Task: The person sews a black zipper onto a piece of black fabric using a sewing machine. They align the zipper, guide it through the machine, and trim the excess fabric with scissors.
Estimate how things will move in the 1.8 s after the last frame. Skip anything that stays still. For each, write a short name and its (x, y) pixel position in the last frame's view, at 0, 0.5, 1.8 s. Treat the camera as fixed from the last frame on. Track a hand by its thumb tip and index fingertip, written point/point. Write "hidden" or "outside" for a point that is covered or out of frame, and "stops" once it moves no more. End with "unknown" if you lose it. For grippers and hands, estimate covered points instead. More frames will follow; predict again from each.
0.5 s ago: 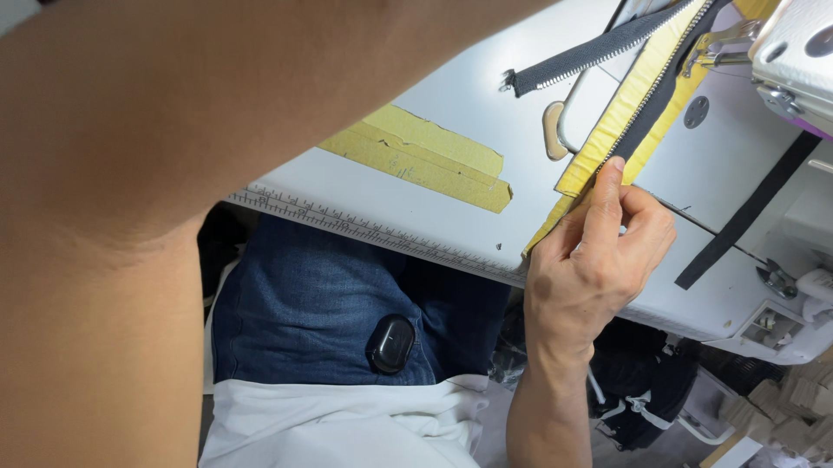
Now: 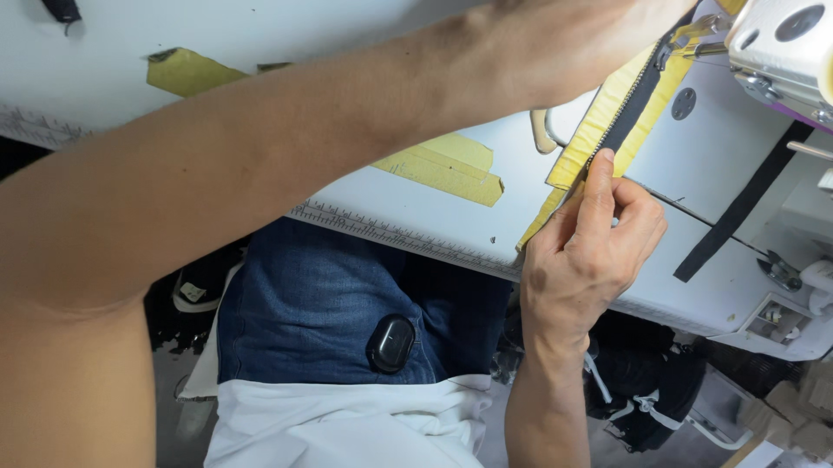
black zipper with metal teeth: (634, 104) (635, 97) (649, 140)
left hand: (629, 14)/(633, 28) outside/(619, 21) (629, 85)/(678, 91)
right hand: (599, 193)/(603, 155) (600, 192)/(602, 148) (626, 174)/(677, 116)

